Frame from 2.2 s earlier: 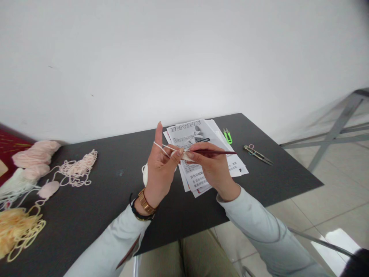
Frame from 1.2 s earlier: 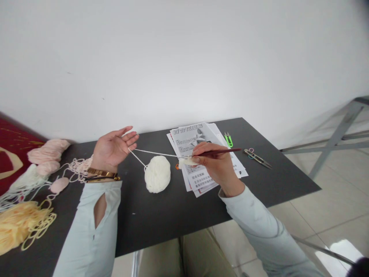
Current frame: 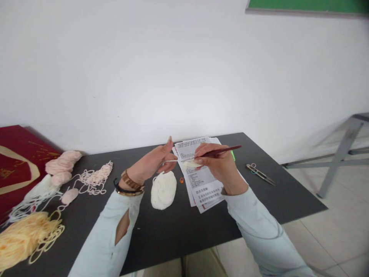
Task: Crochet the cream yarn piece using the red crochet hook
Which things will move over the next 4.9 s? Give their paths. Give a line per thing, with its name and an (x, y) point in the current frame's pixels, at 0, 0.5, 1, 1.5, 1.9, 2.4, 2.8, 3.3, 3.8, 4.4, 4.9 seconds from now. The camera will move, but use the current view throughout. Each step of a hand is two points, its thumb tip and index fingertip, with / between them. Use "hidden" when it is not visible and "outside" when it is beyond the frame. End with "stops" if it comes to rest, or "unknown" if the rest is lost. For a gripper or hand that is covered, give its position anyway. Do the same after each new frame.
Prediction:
red crochet hook: (214, 152) (218, 157) (203, 155) (201, 156) (201, 156) (206, 160) (203, 158) (202, 155) (207, 155) (211, 155) (215, 158)
cream crochet piece: (193, 164) (194, 163) (192, 164) (191, 164) (190, 164) (188, 163) (189, 162) (193, 170) (195, 176) (196, 180) (195, 181)
left hand: (173, 139)/(163, 172) (197, 164)/(192, 141) (191, 163)/(185, 143) (191, 164)/(184, 145) (193, 167)/(184, 145) (188, 164)/(180, 148) (187, 162)/(186, 151) (192, 172)/(190, 154) (194, 177)/(194, 159) (195, 178)/(196, 162) (196, 179)/(196, 163)
right hand: (195, 162)/(198, 155) (197, 161)/(198, 158) (199, 151)/(194, 153) (197, 153)/(195, 152) (197, 153)/(195, 153) (195, 161)/(194, 157) (197, 157)/(197, 155) (202, 151)/(198, 155) (206, 150)/(203, 157) (209, 152)/(206, 158) (207, 160)/(204, 166)

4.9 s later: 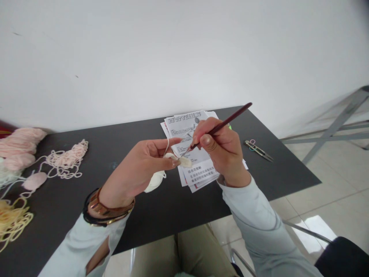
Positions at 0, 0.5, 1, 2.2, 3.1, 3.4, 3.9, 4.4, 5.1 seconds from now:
red crochet hook: (214, 131) (195, 168) (182, 170) (194, 158) (201, 161) (210, 156) (209, 150) (216, 133) (197, 133)
cream crochet piece: (184, 162) (173, 149) (169, 138) (171, 137) (171, 138) (171, 143) (170, 147) (175, 153) (172, 141)
left hand: (186, 160)/(187, 140) (181, 150)/(176, 133) (168, 137)/(164, 130) (168, 138)/(160, 113) (170, 139)/(162, 115) (173, 143)/(169, 142) (172, 147)/(165, 149) (176, 154)/(179, 134) (177, 145)/(178, 126)
right hand: (201, 134)/(196, 144) (181, 159)/(177, 165) (173, 163)/(168, 160) (185, 155)/(173, 155) (185, 154)/(178, 151) (187, 152)/(183, 151) (188, 149)/(186, 148) (198, 133)/(198, 136) (193, 126)/(186, 130)

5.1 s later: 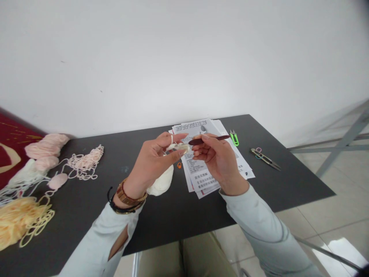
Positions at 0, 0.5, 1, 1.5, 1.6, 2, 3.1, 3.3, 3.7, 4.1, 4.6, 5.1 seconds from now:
red crochet hook: (205, 141) (203, 141) (202, 141) (205, 147) (204, 161) (208, 150) (219, 144) (218, 142) (203, 142) (198, 147) (201, 149) (201, 146)
cream crochet piece: (182, 148) (183, 149) (184, 147) (179, 147) (180, 145) (181, 147) (178, 161) (179, 163) (187, 150) (194, 162) (197, 163) (192, 157)
left hand: (187, 151)/(187, 135) (186, 147)/(176, 124) (183, 147)/(166, 123) (184, 146)/(169, 126) (183, 144)/(171, 127) (177, 143)/(175, 125) (178, 158)/(180, 137) (178, 161)/(179, 143) (188, 151)/(185, 133) (175, 169)/(187, 161) (178, 156)/(166, 169) (199, 163)/(204, 134)
right hand: (201, 135)/(195, 138) (201, 136)/(195, 137) (204, 136)/(198, 137) (198, 145)/(195, 139) (192, 157)/(188, 148) (202, 148)/(200, 144) (218, 143)/(212, 143) (217, 139)/(212, 140) (203, 137)/(197, 138) (201, 137)/(198, 144) (198, 142)/(198, 145) (202, 138)/(200, 144)

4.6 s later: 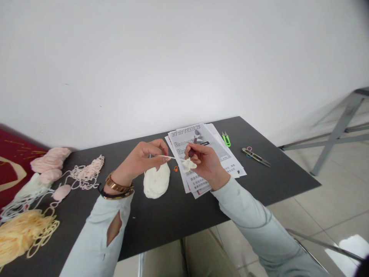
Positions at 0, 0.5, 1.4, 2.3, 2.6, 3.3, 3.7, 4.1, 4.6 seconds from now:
red crochet hook: (191, 152) (191, 149) (190, 161) (194, 148) (194, 149) (187, 148) (187, 150) (192, 151) (191, 153)
cream crochet piece: (189, 164) (183, 159) (177, 150) (169, 163) (168, 170) (172, 163) (178, 157) (177, 156) (175, 160)
left hand: (170, 159)/(160, 171) (189, 163)/(191, 138) (175, 152)/(162, 133) (165, 163)/(171, 137) (163, 170)/(175, 142) (172, 164)/(175, 145) (179, 157)/(171, 136) (174, 158)/(175, 140) (175, 159)/(176, 140)
right hand: (188, 145)/(188, 148) (192, 142)/(190, 147) (184, 159)/(177, 154) (191, 148)/(188, 148) (193, 150)/(190, 150) (187, 145)/(183, 147) (183, 147)/(181, 148) (178, 152)/(183, 150) (176, 156)/(181, 152)

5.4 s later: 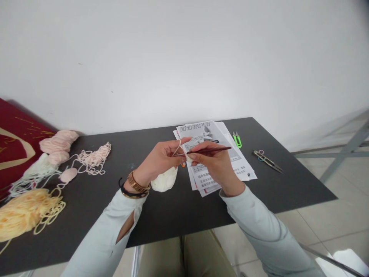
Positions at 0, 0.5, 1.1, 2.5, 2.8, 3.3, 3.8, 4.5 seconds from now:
red crochet hook: (205, 151) (205, 149) (208, 147) (209, 151) (208, 145) (207, 152) (207, 143) (214, 142)
cream crochet piece: (189, 159) (188, 157) (193, 155) (189, 151) (190, 151) (187, 149) (193, 157) (195, 167)
left hand: (189, 159)/(192, 139) (188, 162)/(190, 135) (193, 155)/(186, 129) (192, 151)/(180, 126) (192, 149)/(178, 126) (187, 149)/(184, 132) (191, 159)/(190, 137) (195, 169)/(198, 143)
right hand: (190, 156)/(194, 151) (191, 153)/(193, 149) (196, 147)/(197, 146) (197, 151)/(197, 146) (200, 143)/(198, 141) (197, 152)/(197, 147) (206, 140)/(200, 144) (213, 139)/(208, 146)

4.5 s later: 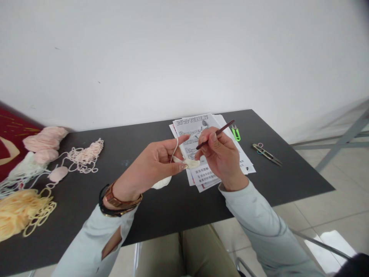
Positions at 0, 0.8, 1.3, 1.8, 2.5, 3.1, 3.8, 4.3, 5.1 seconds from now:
red crochet hook: (212, 136) (218, 144) (201, 176) (200, 171) (201, 154) (207, 152) (191, 165) (199, 162) (218, 145)
cream crochet piece: (191, 164) (190, 165) (183, 156) (179, 144) (177, 136) (180, 139) (179, 137) (180, 142) (183, 156)
left hand: (191, 166)/(194, 137) (188, 167)/(191, 164) (176, 156)/(179, 136) (178, 146)/(172, 127) (178, 139)/(170, 124) (178, 142)/(171, 123) (176, 139)/(164, 116) (179, 143)/(170, 124) (182, 158)/(182, 152)
right hand: (211, 132)/(205, 141) (204, 147)/(200, 155) (186, 168)/(183, 170) (188, 164)/(181, 160) (192, 154)/(188, 147) (195, 152)/(189, 148) (187, 165)/(176, 155) (190, 159)/(181, 153) (204, 144)/(200, 147)

